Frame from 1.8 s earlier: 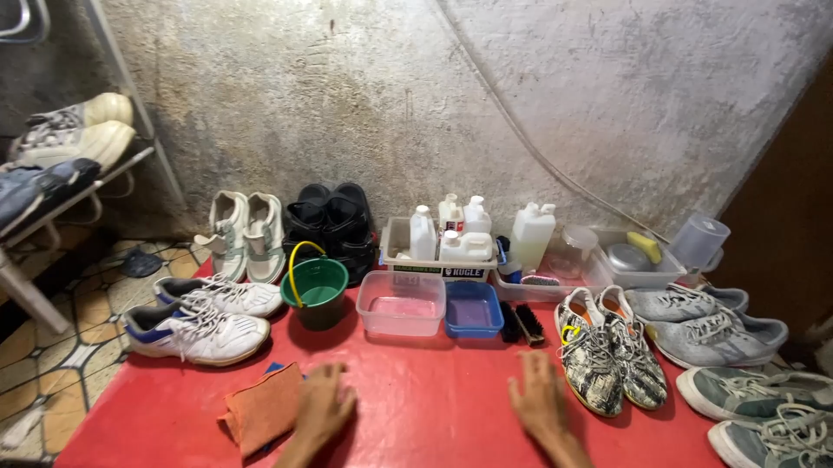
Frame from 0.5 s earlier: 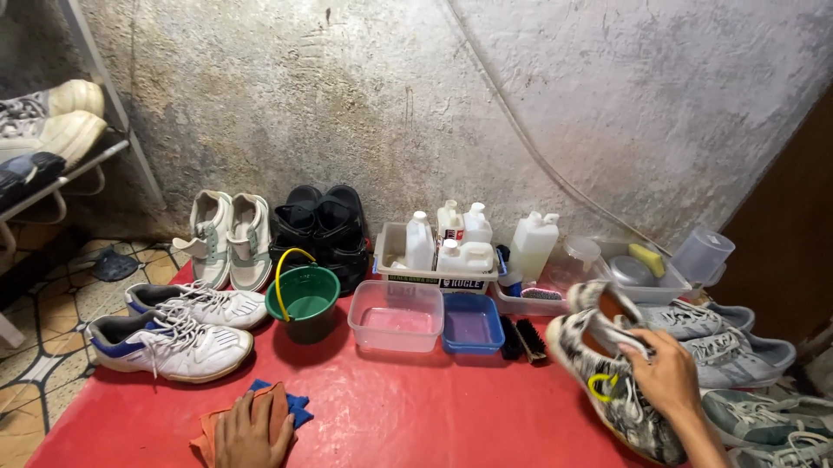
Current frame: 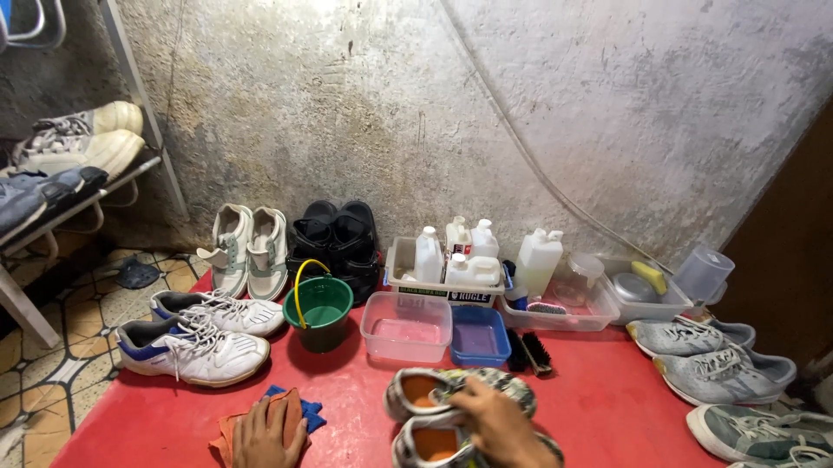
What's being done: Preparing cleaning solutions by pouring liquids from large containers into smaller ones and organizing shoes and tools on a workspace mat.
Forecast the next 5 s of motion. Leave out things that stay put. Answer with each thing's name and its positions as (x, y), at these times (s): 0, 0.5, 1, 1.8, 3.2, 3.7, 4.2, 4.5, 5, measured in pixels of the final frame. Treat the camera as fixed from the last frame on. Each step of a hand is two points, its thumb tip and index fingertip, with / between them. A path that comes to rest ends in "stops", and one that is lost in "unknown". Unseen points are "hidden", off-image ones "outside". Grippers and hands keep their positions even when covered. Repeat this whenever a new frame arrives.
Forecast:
pair of black-and-white patterned sneakers: (466, 419) (437, 422) (437, 413) (440, 406) (450, 412) stops
green bucket with yellow handle: (319, 312) (319, 312) (319, 312) (326, 305) (481, 318) (480, 308) (473, 307) stops
left hand: (303, 418)/(282, 400) (306, 417)/(286, 399) (307, 275)/(291, 263) (320, 260)/(319, 252) (481, 269)/(494, 247) (478, 259)/(487, 242) (463, 260)/(469, 242) (458, 260)/(468, 244) (451, 260)/(463, 242)
right hand: (459, 422)/(448, 409) (431, 429)/(422, 395) (422, 416)/(426, 394) (407, 414)/(410, 416) (517, 304)/(502, 313) (510, 291)/(498, 301) (496, 284)/(492, 297) (493, 282)/(488, 294) (489, 278)/(487, 290)

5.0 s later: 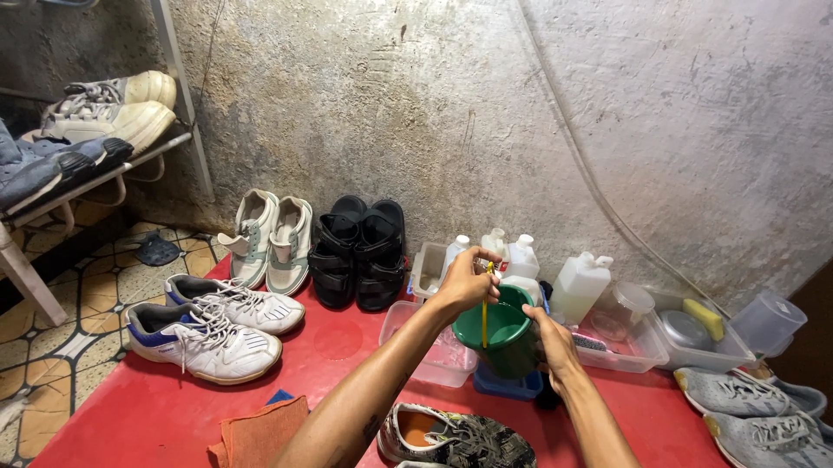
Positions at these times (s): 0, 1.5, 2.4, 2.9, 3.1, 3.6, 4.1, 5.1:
green bucket with yellow handle: (497, 333) (499, 330) (503, 329) (550, 342) (567, 350) (567, 353) (567, 348) (572, 341)
left hand: (485, 281)/(499, 262) (482, 281)/(489, 265) (496, 278)/(507, 258) (547, 291)/(563, 273) (562, 300)/(570, 284) (542, 312)/(552, 294) (532, 313)/(546, 294) (528, 310)/(535, 295)
right hand: (526, 307)/(521, 318) (514, 301)/(520, 308) (535, 308)/(528, 323) (590, 324)/(575, 331) (604, 331)/(593, 339) (588, 331)/(591, 333) (585, 326)/(590, 328) (580, 318)/(599, 315)

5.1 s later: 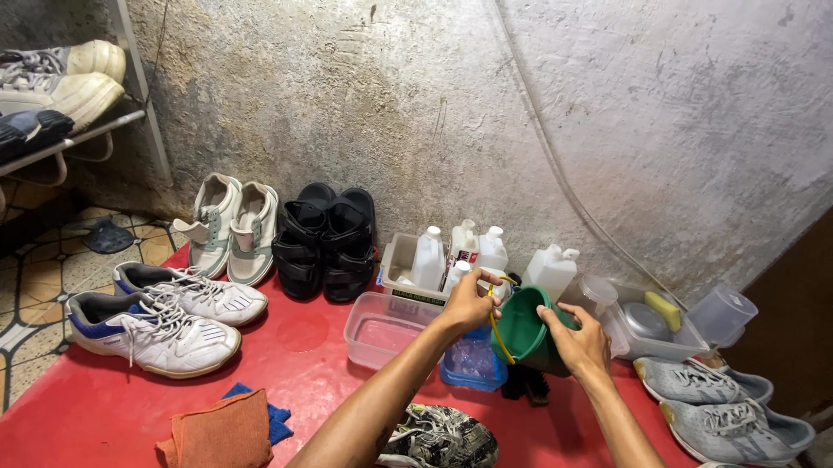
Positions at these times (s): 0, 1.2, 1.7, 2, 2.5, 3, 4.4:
green bucket with yellow handle: (532, 330) (484, 316) (459, 309) (453, 304) (443, 297) (437, 300) (502, 301)
left hand: (491, 300)/(498, 286) (458, 277)/(463, 263) (409, 283)/(416, 269) (398, 288)/(406, 274) (384, 284)/(386, 267) (388, 269)/(390, 252) (451, 326)/(452, 320)
right hand: (539, 308)/(559, 305) (502, 294)/(513, 297) (457, 287)/(481, 283) (442, 282)/(470, 276) (437, 276)/(461, 268) (449, 276)/(463, 277) (478, 313)/(506, 283)

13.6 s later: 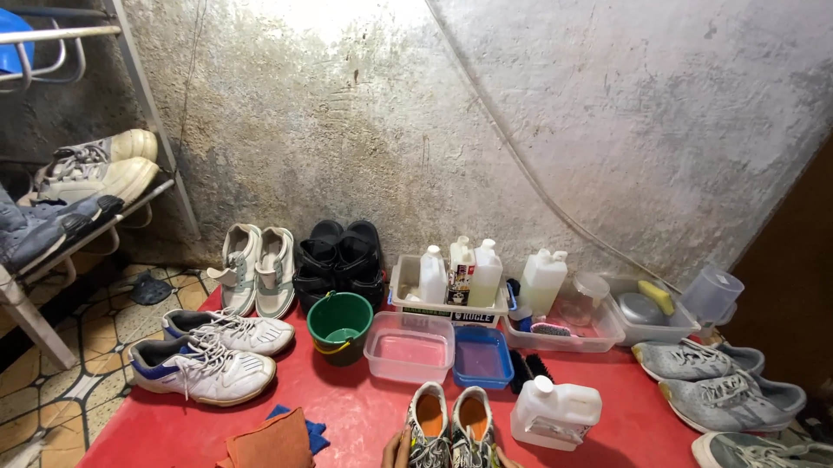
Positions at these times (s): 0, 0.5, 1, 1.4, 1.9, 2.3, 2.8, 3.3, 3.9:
pair of black-and-white patterned sneakers: (450, 436) (402, 435) (355, 435) stops
white plastic jug with handle: (556, 415) (556, 415) (556, 415) (550, 414) (518, 416) (497, 413) stops
small white jug cap: (543, 385) (543, 385) (543, 385) (542, 386) (506, 389) (484, 388) stops

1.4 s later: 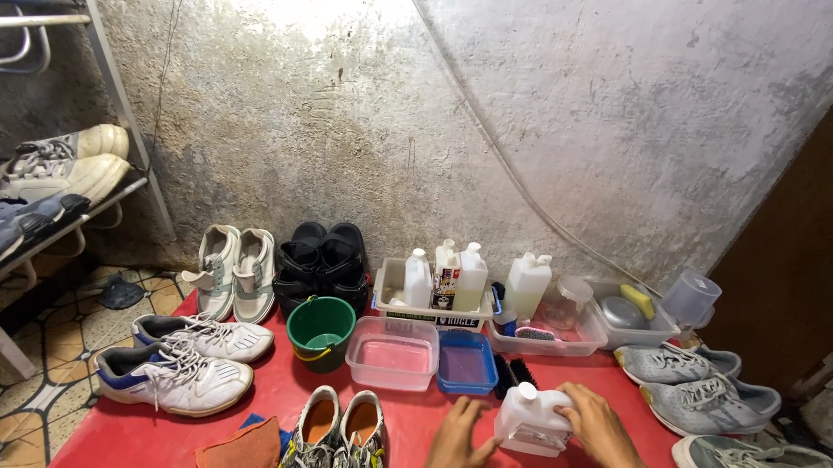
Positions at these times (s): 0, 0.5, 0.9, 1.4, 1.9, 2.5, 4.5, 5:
white plastic jug with handle: (535, 420) (503, 423) (483, 421) (479, 424) (477, 425) (479, 424) (482, 426) (506, 409)
small white jug cap: (527, 391) (492, 395) (469, 395) (467, 393) (467, 395) (467, 392) hidden (440, 380)
left hand: (501, 439)/(489, 407) (493, 432)/(487, 390) (480, 433)/(467, 385) (478, 413)/(473, 391) stops
right hand: (558, 410)/(555, 396) (523, 408)/(525, 402) (486, 411)/(494, 393) (455, 394)/(476, 390) (465, 410)/(458, 386) (454, 401)/(469, 386) (477, 442)/(502, 397) (500, 422)/(525, 396)

